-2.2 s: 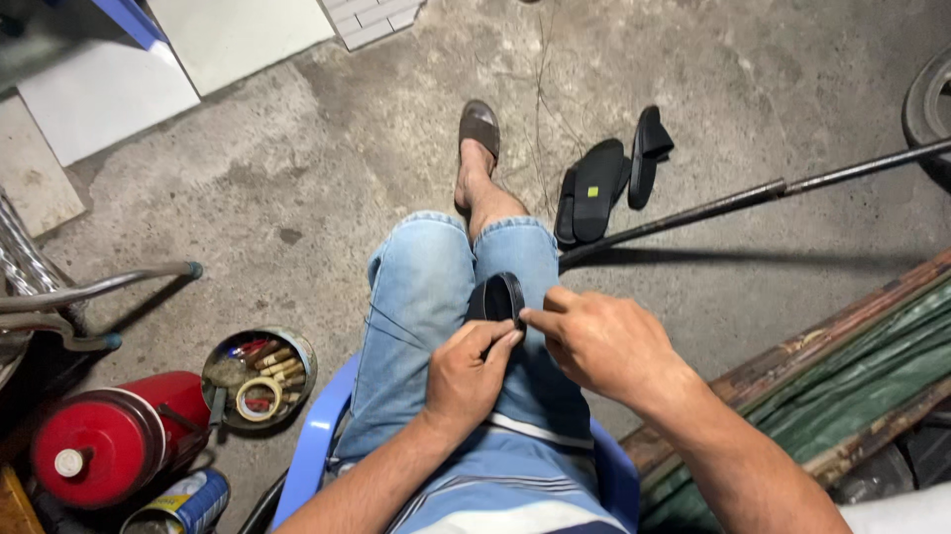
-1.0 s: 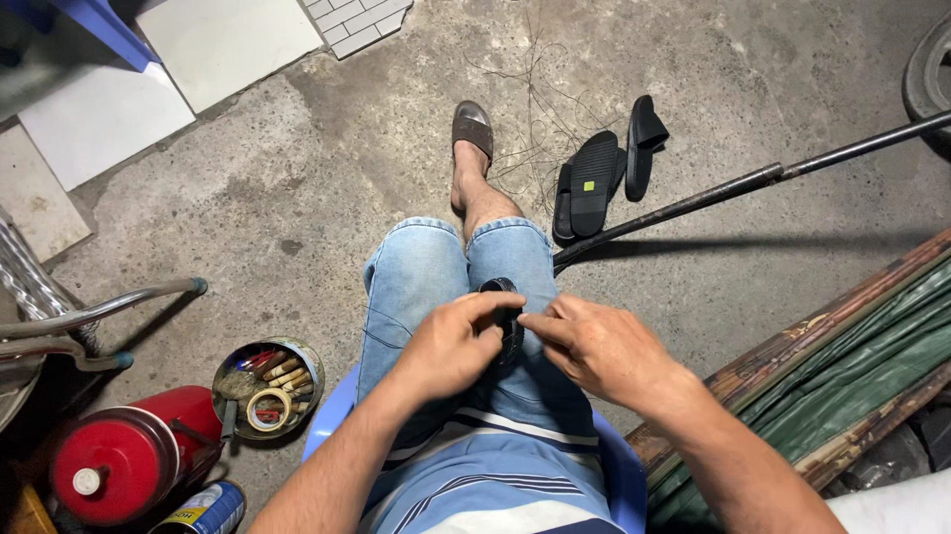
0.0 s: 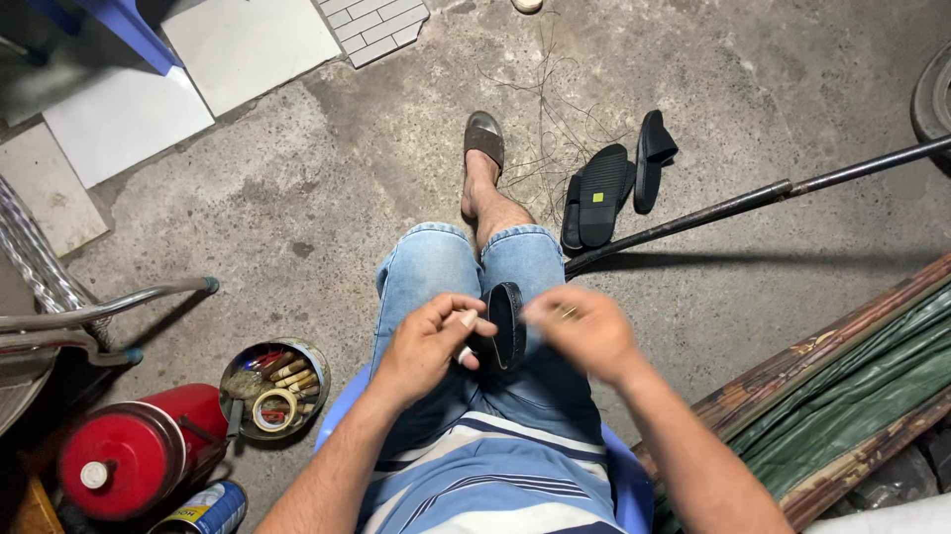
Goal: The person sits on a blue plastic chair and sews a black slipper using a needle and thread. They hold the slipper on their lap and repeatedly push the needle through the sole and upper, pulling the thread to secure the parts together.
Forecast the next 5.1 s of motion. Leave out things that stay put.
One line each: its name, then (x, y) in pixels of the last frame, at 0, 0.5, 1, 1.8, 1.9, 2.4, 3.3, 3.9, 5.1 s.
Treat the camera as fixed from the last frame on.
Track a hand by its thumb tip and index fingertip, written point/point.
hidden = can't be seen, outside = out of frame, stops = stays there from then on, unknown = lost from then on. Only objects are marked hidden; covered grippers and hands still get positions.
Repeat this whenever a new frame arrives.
black slipper: (502, 325) (501, 329) (508, 322) (491, 328) (501, 325) (503, 302) (514, 321) (508, 324) (501, 321)
sewing awl needle with handle: (565, 313) (559, 323) (569, 318) (522, 320) (521, 320) (530, 312) (526, 319) (577, 319) (578, 321)
thin black thread: (513, 319) (522, 325) (528, 321) (445, 327) (390, 321) (406, 336) (400, 325) (398, 326) (522, 312)
left hand: (473, 319)/(485, 310) (471, 372)/(493, 377) (503, 330)/(511, 312) (416, 321)/(415, 314) (488, 341)/(487, 320) (523, 328)/(525, 323) (507, 325)/(512, 305) (502, 322)/(518, 305) (483, 356)/(496, 360)
right hand: (538, 310)/(534, 306) (533, 328)/(525, 323) (541, 325)/(533, 322) (551, 332)/(528, 325) (552, 332)/(527, 325) (555, 331)/(537, 319) (545, 329)/(533, 319) (555, 329)/(552, 310) (560, 312)/(553, 289)

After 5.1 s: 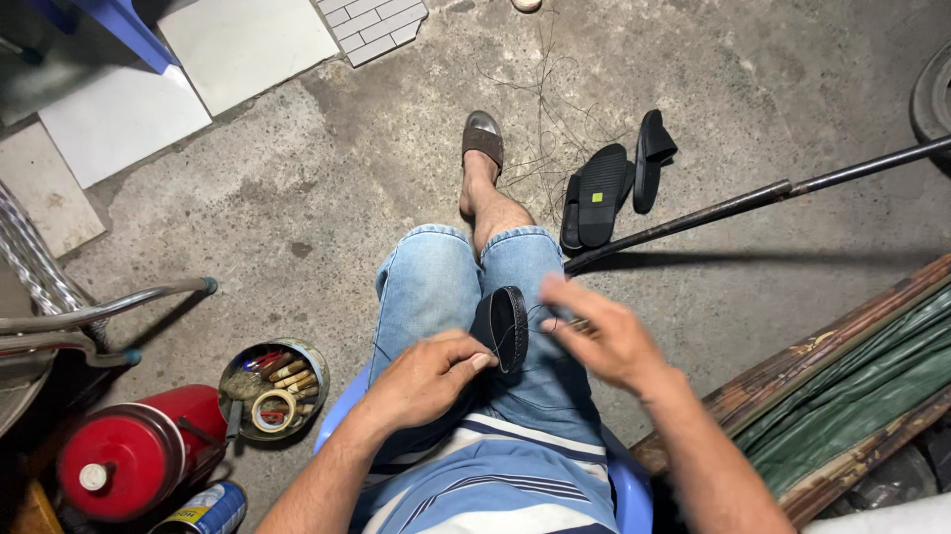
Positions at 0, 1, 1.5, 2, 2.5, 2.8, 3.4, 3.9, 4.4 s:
black slipper: (502, 325) (505, 337) (510, 312) (508, 302) (509, 301) (518, 328) (525, 338) (510, 328) (502, 333)
sewing awl needle with handle: (580, 325) (564, 301) (529, 315) (535, 311) (534, 312) (535, 319) (570, 319) (576, 314) (650, 298)
thin black thread: (523, 316) (430, 339) (406, 317) (410, 327) (413, 329) (502, 332) (555, 321) (535, 319) (545, 310)
left hand: (484, 361)/(497, 364) (383, 297)/(388, 295) (520, 342)/(513, 321) (527, 330)/(526, 324) (534, 327)/(536, 322) (502, 342)/(502, 344) (519, 316)/(539, 301) (504, 352)/(505, 322) (473, 323)/(491, 319)
right hand: (561, 315)/(554, 292) (574, 313)/(552, 300) (568, 322)/(538, 319) (572, 319)/(538, 316) (555, 321)/(545, 314) (553, 325)/(540, 319) (614, 339)/(584, 315) (549, 317)/(549, 327) (646, 237)/(651, 242)

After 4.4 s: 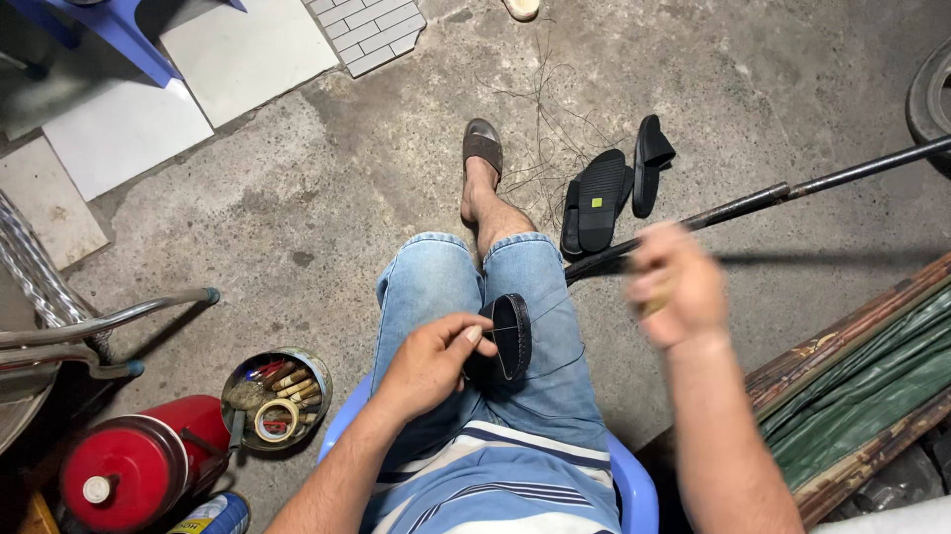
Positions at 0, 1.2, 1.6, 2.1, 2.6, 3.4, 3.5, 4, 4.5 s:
black slipper: (504, 338) (513, 325) (502, 319) (503, 333) (496, 319) (497, 314) (498, 316) (513, 317) (515, 328)
sewing awl needle with handle: (651, 301) (565, 337) (565, 342) (552, 341) (531, 346) (534, 334) (530, 331) (535, 336) (604, 352)
thin black thread: (547, 314) (532, 326) (479, 329) (429, 331) (404, 350) (403, 350) (394, 342) (399, 346) (549, 342)
left hand: (475, 329)/(492, 324) (524, 353)/(513, 308) (523, 368)/(514, 319) (304, 345)/(291, 348) (521, 359)/(517, 351) (526, 348)/(528, 345) (507, 364)/(506, 362) (513, 347)/(517, 316) (503, 338)/(513, 317)
right hand: (645, 240)/(651, 245) (542, 331)/(535, 326) (544, 346)/(545, 349) (577, 363)/(554, 338) (563, 361)/(538, 347) (548, 346)/(542, 342) (551, 346)/(541, 341) (550, 349)/(538, 341) (572, 359)/(563, 324)

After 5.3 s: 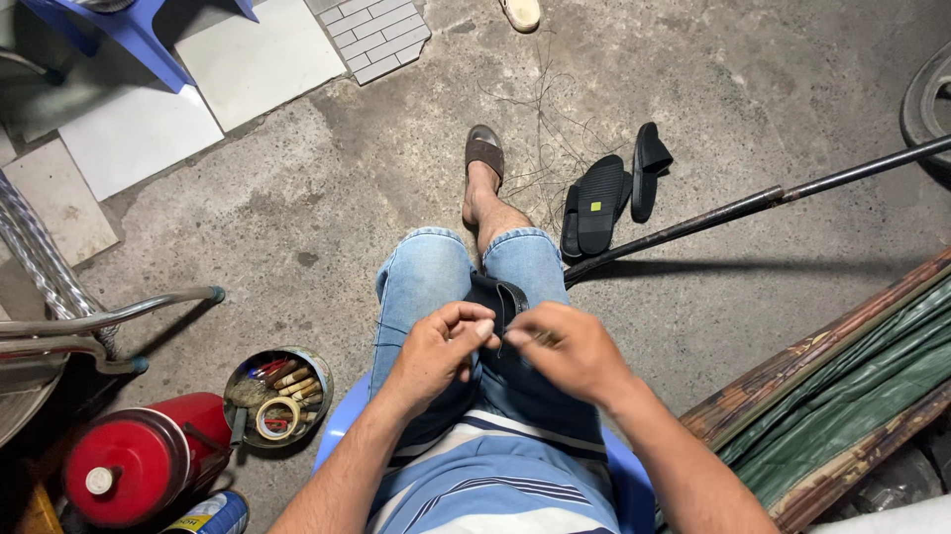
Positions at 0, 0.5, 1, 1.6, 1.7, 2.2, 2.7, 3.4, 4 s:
sewing awl needle with handle: (544, 338) (560, 339) (572, 334) (547, 311) (549, 318) (531, 327) (539, 329) (537, 329) (581, 319)
thin black thread: (501, 338) (519, 337) (529, 334) (485, 328) (426, 326) (406, 332) (410, 339) (403, 334) (557, 318)
left hand: (488, 327)/(492, 318) (481, 366)/(492, 367) (517, 344)/(518, 315) (441, 319)/(456, 324) (351, 308)/(352, 312) (522, 347)/(517, 331) (531, 340)/(531, 337) (514, 338)/(525, 328) (512, 328)/(535, 312)
right hand: (520, 331)/(517, 325) (546, 328)/(544, 314) (542, 337)/(539, 338) (562, 326)/(541, 316) (569, 335)/(547, 318) (562, 343)/(536, 330) (562, 338)/(546, 331) (548, 339)/(537, 331) (604, 343)/(582, 313)

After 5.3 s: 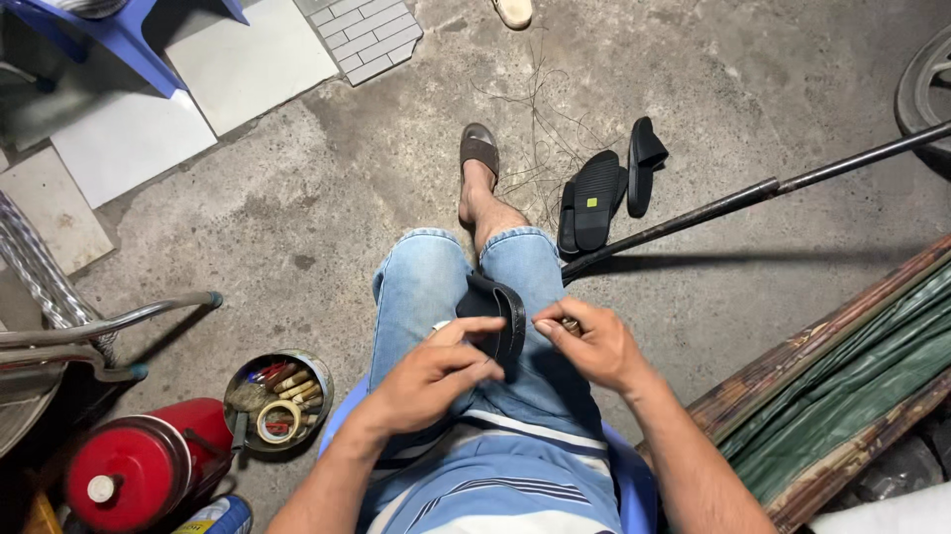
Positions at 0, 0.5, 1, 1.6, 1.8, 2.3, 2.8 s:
sewing awl needle with handle: (569, 325) (571, 338) (544, 332) (532, 331) (532, 331) (530, 333) (524, 356)
thin black thread: (526, 322) (531, 336) (424, 330) (406, 334) (408, 336) (409, 338) (404, 331)
left hand: (483, 368)/(498, 376) (504, 347)/(515, 326) (326, 307)/(307, 289) (521, 348)/(520, 340) (522, 349)/(519, 343) (525, 344)/(524, 340) (494, 374)/(496, 375)
right hand: (544, 328)/(535, 322) (544, 341)/(542, 346) (563, 344)/(546, 331) (561, 349)/(531, 330) (557, 350)/(531, 330) (545, 342)/(537, 338) (543, 375)/(532, 363)

